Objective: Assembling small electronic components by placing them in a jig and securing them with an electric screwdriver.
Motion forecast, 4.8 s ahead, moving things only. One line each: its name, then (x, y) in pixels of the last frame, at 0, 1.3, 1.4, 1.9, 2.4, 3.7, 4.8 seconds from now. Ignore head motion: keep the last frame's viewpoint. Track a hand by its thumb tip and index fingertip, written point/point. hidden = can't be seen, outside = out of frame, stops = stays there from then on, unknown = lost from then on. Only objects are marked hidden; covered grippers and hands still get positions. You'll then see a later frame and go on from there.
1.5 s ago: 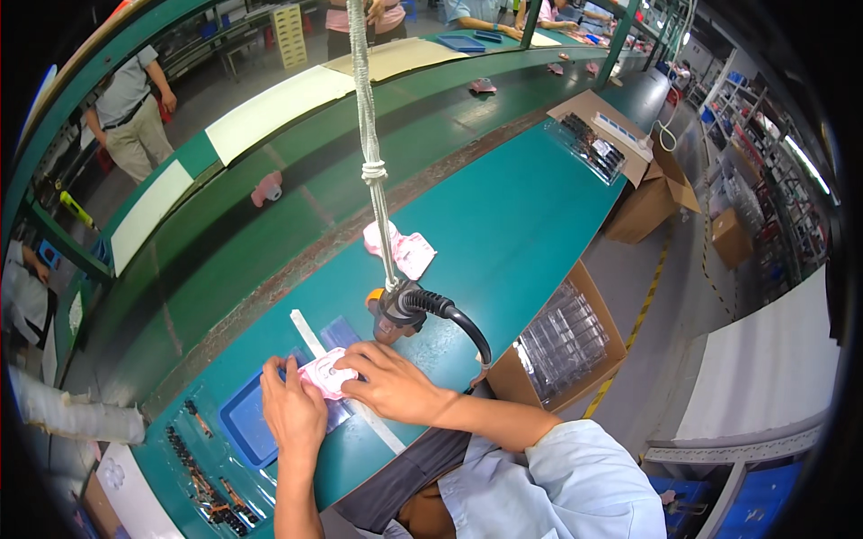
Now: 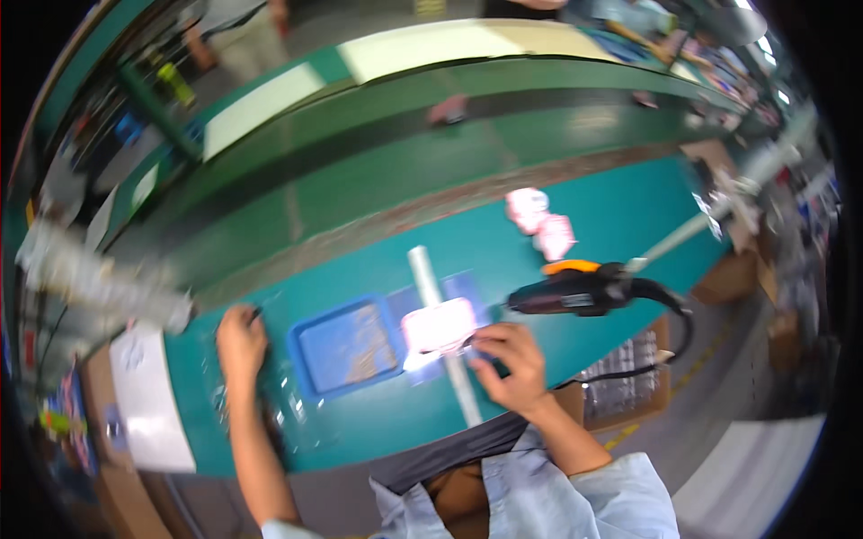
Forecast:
camera module with orange ribbon: hidden (406, 367) (416, 360) (483, 352) (484, 356) (447, 321) (443, 312)
left hand: (251, 327)/(246, 319) (394, 365)/(415, 370) (396, 363)/(401, 355) (369, 362)/(373, 354) (365, 348)/(366, 343) (374, 337)/(376, 334) (390, 330)/(391, 326)
right hand: (478, 360)/(478, 346) (433, 381)/(430, 376) (447, 368)/(444, 366) (487, 358)/(490, 356) (492, 357)/(492, 357) (457, 316)/(458, 313) (585, 317)/(621, 270)

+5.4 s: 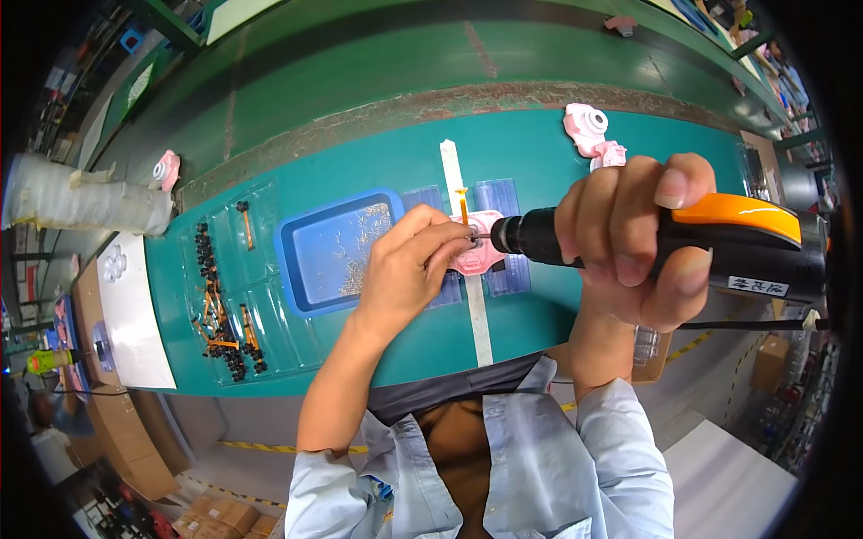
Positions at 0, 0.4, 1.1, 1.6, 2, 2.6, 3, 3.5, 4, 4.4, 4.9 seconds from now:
black and orange electric screwdriver: (681, 245) (624, 242) (577, 228) (445, 236) (399, 215) (464, 217) (334, 233) (427, 218) (709, 305) (673, 277) (658, 271)
pink toy camera shell: (475, 243) (475, 243) (475, 243) (475, 243) (475, 243) (458, 244) (456, 244) (453, 243) (433, 166) outside outside
pink toy camera shell: (166, 170) (166, 170) (166, 170) (166, 170) (166, 170) (166, 170) (166, 170) (166, 170) (166, 170) (166, 170) (163, 115)
camera module with orange ribbon: (467, 222) (467, 222) (467, 222) (467, 222) (467, 222) (467, 222) (467, 222) (467, 222) (449, 159) hidden hidden
left hand: (458, 245)/(465, 238) (457, 248)/(465, 242) (442, 243)/(440, 239) (458, 249)/(453, 244) (466, 255)/(459, 247) (467, 284)/(449, 228) unknown
right hand: (684, 269)/(671, 160) (641, 275)/(616, 171) (514, 232)/(515, 179) (623, 252)/(613, 169) (635, 312)/(608, 201) (506, 227)/(495, 166) (533, 228)/(521, 166) (479, 218)/(485, 176) (752, 326)/(758, 225) (669, 271)/(673, 204) (632, 278)/(667, 260)

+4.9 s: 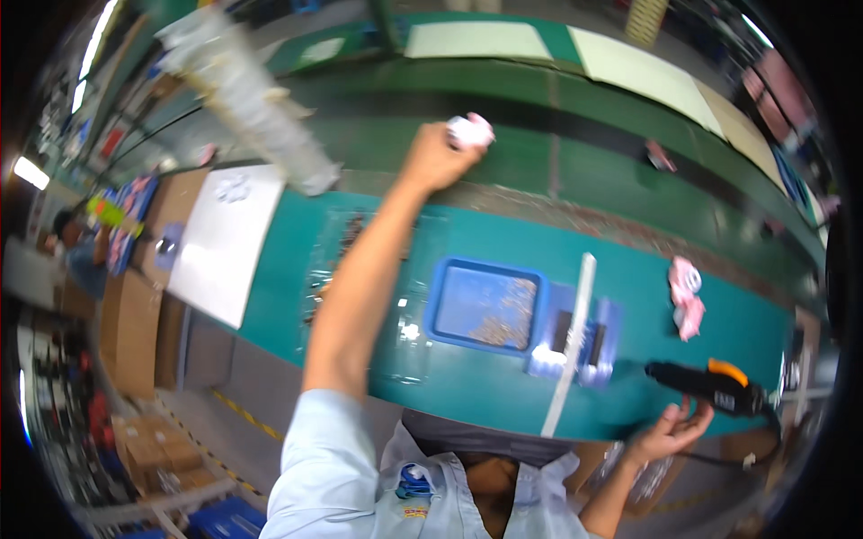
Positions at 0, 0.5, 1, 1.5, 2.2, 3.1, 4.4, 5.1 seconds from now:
pink toy camera shell: (471, 132) (583, 366) (583, 347) stops
camera module with orange ribbon: (413, 238) (413, 238) (413, 238) (478, 287) (580, 368) (580, 341) (586, 330) (585, 328)
left hand: (480, 158)/(464, 146) (577, 360)/(542, 368) (565, 327)/(563, 318) (402, 223)/(399, 215) (568, 367)/(571, 376) (489, 332)/(490, 332) (504, 316)/(503, 316) (569, 352)/(572, 348)
right hand: (672, 408)/(702, 403) (584, 360)/(604, 337) (601, 348)/(609, 343) (605, 361)/(614, 354) (572, 381)/(579, 367) (592, 338)/(595, 336) (587, 341)/(600, 325) (708, 377)/(728, 323)

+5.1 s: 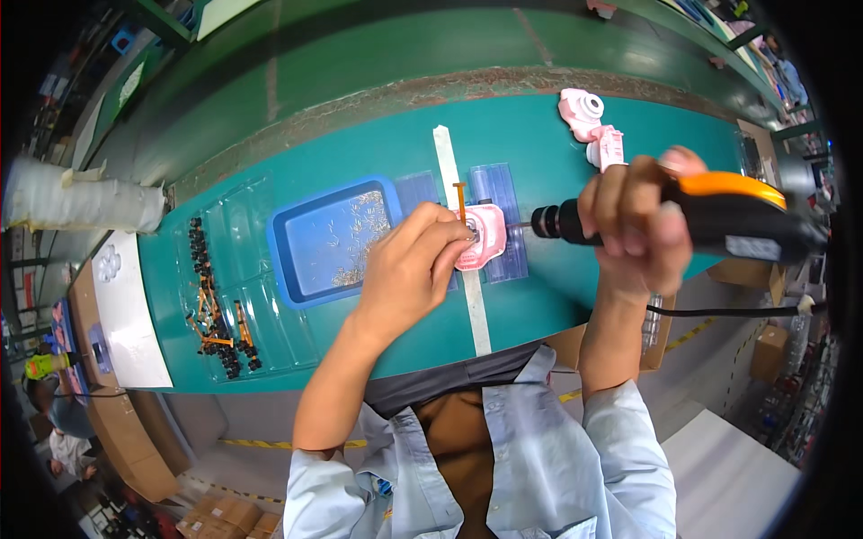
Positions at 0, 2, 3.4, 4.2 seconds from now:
black and orange electric screwdriver: (681, 220) (635, 220) (557, 179) (692, 263)
pink toy camera shell: (476, 236) (476, 236) (436, 241) (442, 1)
left hand: (461, 248)/(461, 243) (458, 242)/(452, 236) (473, 268)/(443, 208) (568, 122)/(572, 78)
right hand: (663, 227)/(664, 135) (583, 243)/(602, 120) (455, 201)/(449, 159) (629, 282)/(661, 194)

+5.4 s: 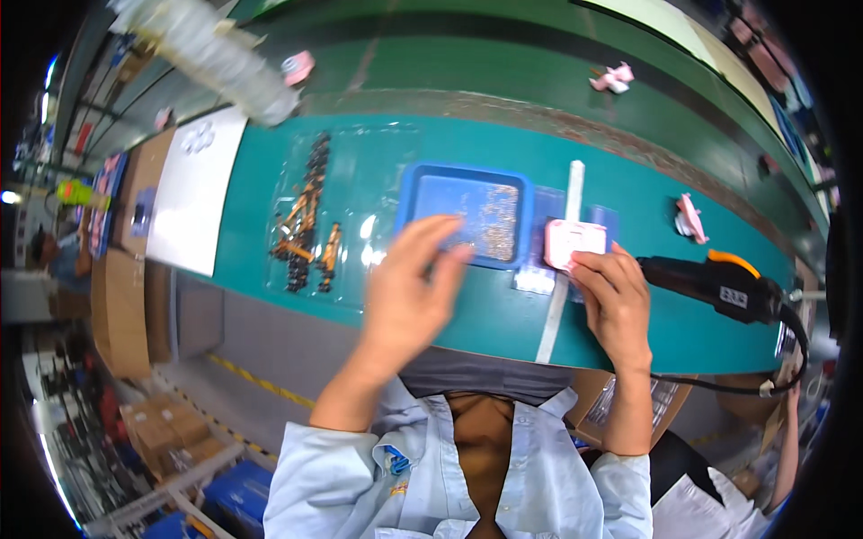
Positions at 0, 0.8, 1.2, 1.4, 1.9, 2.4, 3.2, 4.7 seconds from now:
camera module with orange ribbon: hidden hidden (491, 299) (519, 297) (519, 334) (517, 309) (551, 369) (566, 247)
left hand: (458, 256)/(455, 230) (301, 261)/(302, 243) (476, 312)/(483, 287) (500, 315)/(508, 292) (501, 343)/(523, 318) (520, 333)/(540, 308) (541, 387)/(563, 359) (481, 242)/(480, 240)
right hand: (580, 285)/(576, 276) (596, 346)/(600, 336) (508, 311)/(501, 285) (525, 308)/(524, 291) (534, 347)/(537, 343) unknown

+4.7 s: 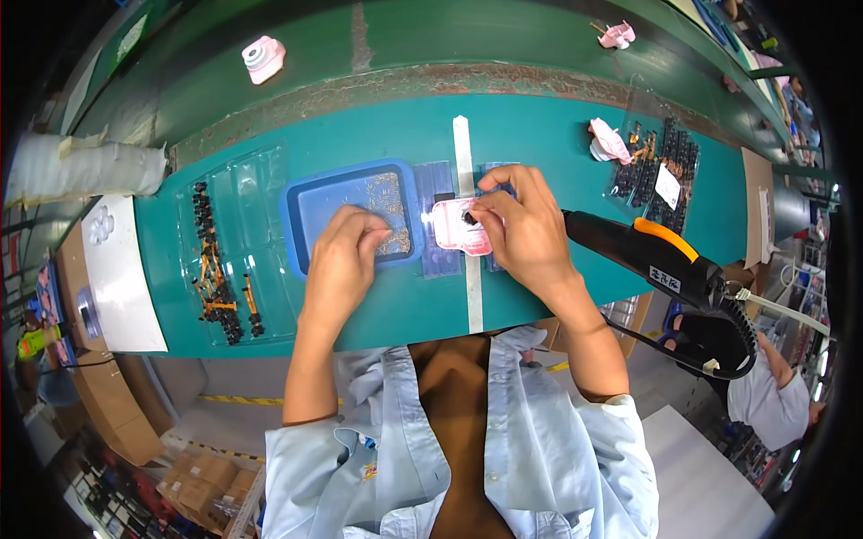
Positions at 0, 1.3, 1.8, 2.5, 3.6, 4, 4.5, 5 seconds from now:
black and orange electric screwdriver: (650, 256) (650, 256) (653, 249) (668, 303) (631, 256) (642, 298) (636, 291) (600, 245)
left hand: (380, 236)/(379, 234) (374, 218)/(373, 216) (454, 238)/(451, 233) (479, 243)/(476, 236) (465, 231)/(461, 227) (470, 237)/(466, 232) (480, 247)/(471, 223) (482, 256)/(460, 204)
right hand: (485, 212)/(486, 208) (480, 228)/(490, 204) (615, 239)/(640, 186) (586, 292)/(619, 256) (556, 218)/(574, 198) (567, 288)/(607, 247) (558, 274)/(592, 232) (515, 218)/(531, 194)

